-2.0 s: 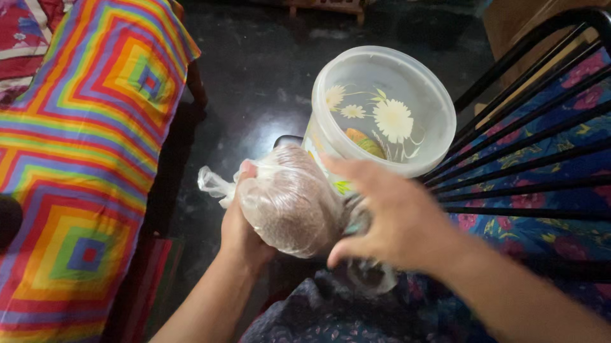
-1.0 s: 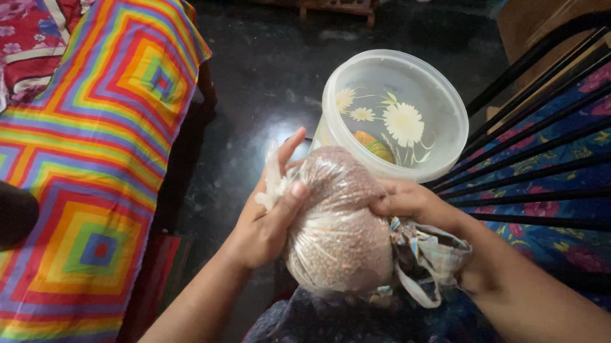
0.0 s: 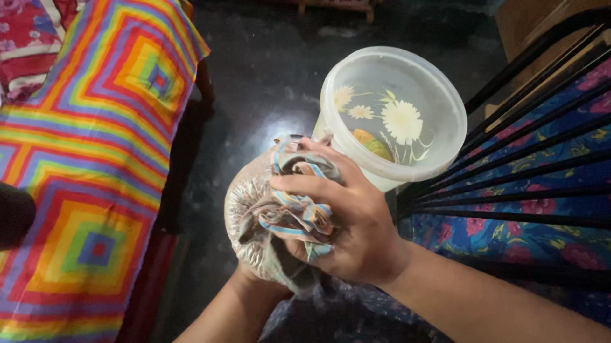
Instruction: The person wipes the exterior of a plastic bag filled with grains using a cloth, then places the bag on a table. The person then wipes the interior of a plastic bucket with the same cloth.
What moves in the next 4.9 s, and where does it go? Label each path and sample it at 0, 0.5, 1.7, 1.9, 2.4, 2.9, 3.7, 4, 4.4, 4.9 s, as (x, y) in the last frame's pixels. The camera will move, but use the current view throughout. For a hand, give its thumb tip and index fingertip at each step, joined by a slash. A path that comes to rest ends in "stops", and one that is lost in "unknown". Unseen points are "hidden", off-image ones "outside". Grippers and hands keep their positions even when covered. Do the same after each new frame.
clear plastic bag of grains: (251, 210) (293, 215) (282, 209) (271, 197) (275, 207) (267, 170) (270, 212) (253, 213) (243, 202) (241, 196)
crumpled gray and blue cloth: (298, 212) (358, 148) (350, 158) (318, 205) (328, 203) (262, 239) (332, 157) (296, 198) (279, 215) (277, 250)
left hand: (296, 200)/(309, 164) (259, 193)/(311, 172) (305, 208)/(312, 166) (317, 211)/(306, 165) (255, 183)/(301, 169) (277, 199)/(303, 184) (314, 194)/(330, 181) (311, 202)/(326, 184) (291, 201)/(302, 186) (279, 207)/(302, 176)
right hand: (281, 237)/(281, 182) (361, 141)/(362, 122) (332, 171)/(317, 138) (318, 232)/(284, 211) (328, 234)/(301, 214) (270, 271)/(257, 242) (333, 163)/(325, 137) (281, 230)/(281, 181) (306, 228)/(289, 177) (290, 281)/(249, 239)

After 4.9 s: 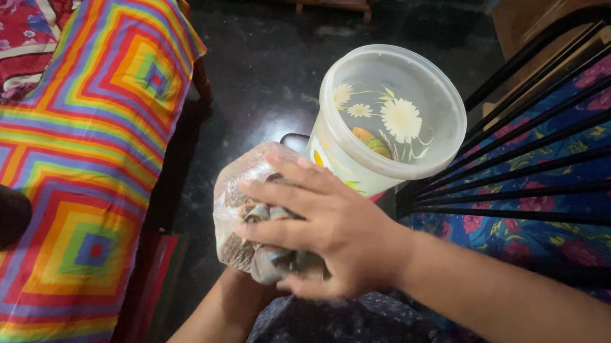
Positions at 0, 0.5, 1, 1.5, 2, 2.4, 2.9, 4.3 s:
clear plastic bag of grains: (243, 195) (276, 217) (260, 184) (278, 218) (299, 220) (266, 208) (305, 198) (376, 179)
crumpled gray and blue cloth: (279, 250) (335, 138) (258, 230) (330, 163) (355, 137) (317, 213) (370, 216) (432, 194)
left hand: (281, 206)/(304, 175) (294, 192)/(321, 177) (289, 196)/(319, 181) (292, 200)/(323, 187) (303, 201)/(336, 191) (291, 192)/(321, 185) (277, 165)/(300, 166) (442, 269)/(348, 139)
right hand: (292, 281)/(251, 238) (319, 135)/(330, 110) (257, 282)/(234, 243) (308, 176)/(308, 152) (335, 142)/(340, 121) (300, 238)/(297, 216) (368, 179)/(345, 171) (392, 203)/(388, 162)

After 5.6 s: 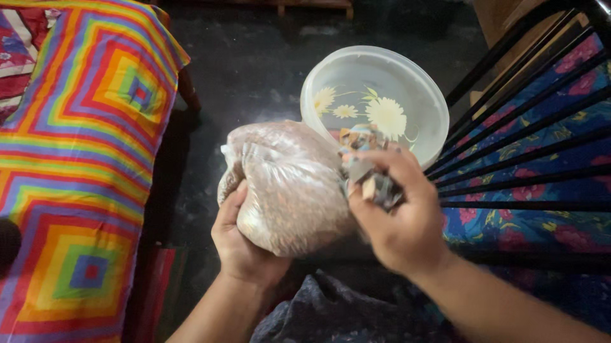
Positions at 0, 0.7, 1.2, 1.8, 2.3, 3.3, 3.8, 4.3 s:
clear plastic bag of grains: (288, 188) (313, 188) (429, 215) (570, 183) (490, 116) (393, 124) (396, 98) (458, 132)
crumpled gray and blue cloth: (370, 171) (415, 143) (497, 202) (609, 284) (571, 158) (480, 94) (485, 132) (490, 217)
left hand: (244, 187)/(272, 166) (264, 184)/(301, 166) (372, 141)/(420, 161) (508, 147)/(471, 134) (466, 66)/(545, 81) (359, 77)/(417, 62) (388, 57)/(417, 50) (413, 69)/(388, 53)
right hand: (352, 189)/(357, 163) (393, 160)/(403, 137) (498, 238)/(432, 216) (602, 214)/(582, 165) (519, 197)/(553, 143) (465, 110)/(492, 62) (466, 118)/(492, 72) (506, 139)/(465, 109)

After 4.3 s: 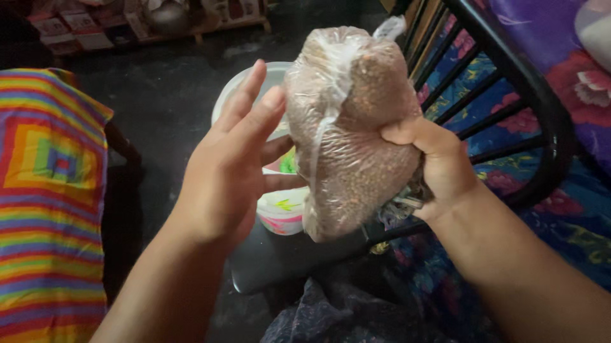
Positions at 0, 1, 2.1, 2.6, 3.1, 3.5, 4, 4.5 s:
clear plastic bag of grains: (351, 131) (223, 196) (264, 246) (278, 218) (288, 216) (282, 228) (281, 234) (280, 213)
crumpled gray and blue cloth: (401, 205) (285, 223) (319, 221) (333, 203) (352, 193) (353, 199) (350, 190) (355, 187)
left hand: (264, 97)/(264, 74) (193, 200)/(237, 169) (237, 233)/(272, 214) (241, 222)/(254, 202) (242, 221)/(239, 210) (228, 217)/(253, 218) (232, 209)/(248, 216) (222, 235)/(227, 226)
right hand: (390, 129)/(353, 108) (260, 249)/(246, 182) (284, 185)/(276, 182) (313, 142)/(299, 136) (334, 139)/(323, 135) (335, 146)/(318, 145) (333, 136)/(316, 133) (350, 130)/(326, 131)

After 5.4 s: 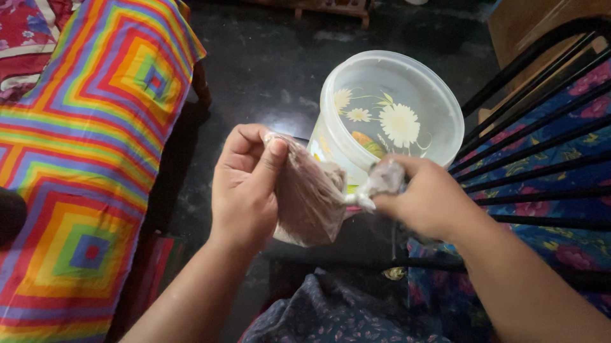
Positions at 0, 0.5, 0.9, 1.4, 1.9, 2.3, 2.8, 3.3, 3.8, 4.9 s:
clear plastic bag of grains: (307, 195) (300, 197) (320, 195) (326, 195) (323, 188) (325, 180) (357, 161) (284, 158) (261, 146) (239, 147)
crumpled gray and blue cloth: (393, 195) (377, 241) (401, 215) (407, 213) (404, 207) (406, 207) (449, 185) (455, 183) (447, 205) (443, 190)
translucent plastic bucket with flower print: (385, 126) (385, 126) (385, 126) (385, 126) (385, 126) (385, 126) (385, 126) (386, 128) (381, 139) (372, 136)
left hand: (278, 142)/(275, 140) (257, 139)/(256, 140) (252, 160)/(249, 136) (264, 172)/(263, 169) (257, 150)/(259, 147) (286, 150)/(278, 132) (338, 168)/(338, 117) (244, 156)/(263, 131) (221, 144)/(240, 114) (198, 153)/(211, 118)
right hand: (360, 201)/(366, 178) (353, 213)/(345, 201) (412, 167)/(407, 187) (415, 160)/(411, 181) (417, 154)/(414, 177) (425, 153)/(421, 177) (481, 116)/(465, 148) (453, 122)/(457, 136) (443, 186)/(456, 164) (441, 168)/(457, 147)

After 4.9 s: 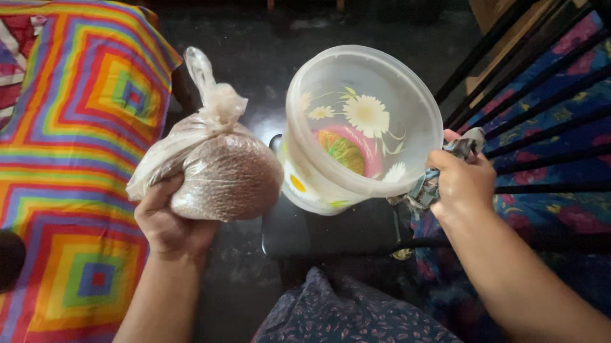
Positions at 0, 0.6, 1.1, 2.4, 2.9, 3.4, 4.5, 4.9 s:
clear plastic bag of grains: (218, 164) (238, 143) (269, 142) (311, 175) (291, 211) (275, 185) (424, 133) (381, 141)
crumpled gray and blue cloth: (434, 176) (435, 162) (453, 152) (374, 201) (383, 165) (371, 167) (524, 165) (527, 197)
translucent plastic bucket with flower print: (355, 131) (364, 126) (373, 132) (367, 96) stops
left hand: (175, 178)/(184, 138) (183, 149)/(196, 106) (216, 143)/(236, 103) (292, 178)/(310, 145) (240, 178)/(287, 161) (218, 169)/(266, 144) (374, 96)/(399, 99) (341, 102)/(381, 106)
right hand: (429, 154)/(444, 130) (433, 137)/(447, 116) (431, 132)/(448, 114) (335, 229)/(323, 157) (375, 121)/(359, 115) (351, 191)/(345, 141) (433, 178)/(458, 117) (505, 175)/(479, 141)

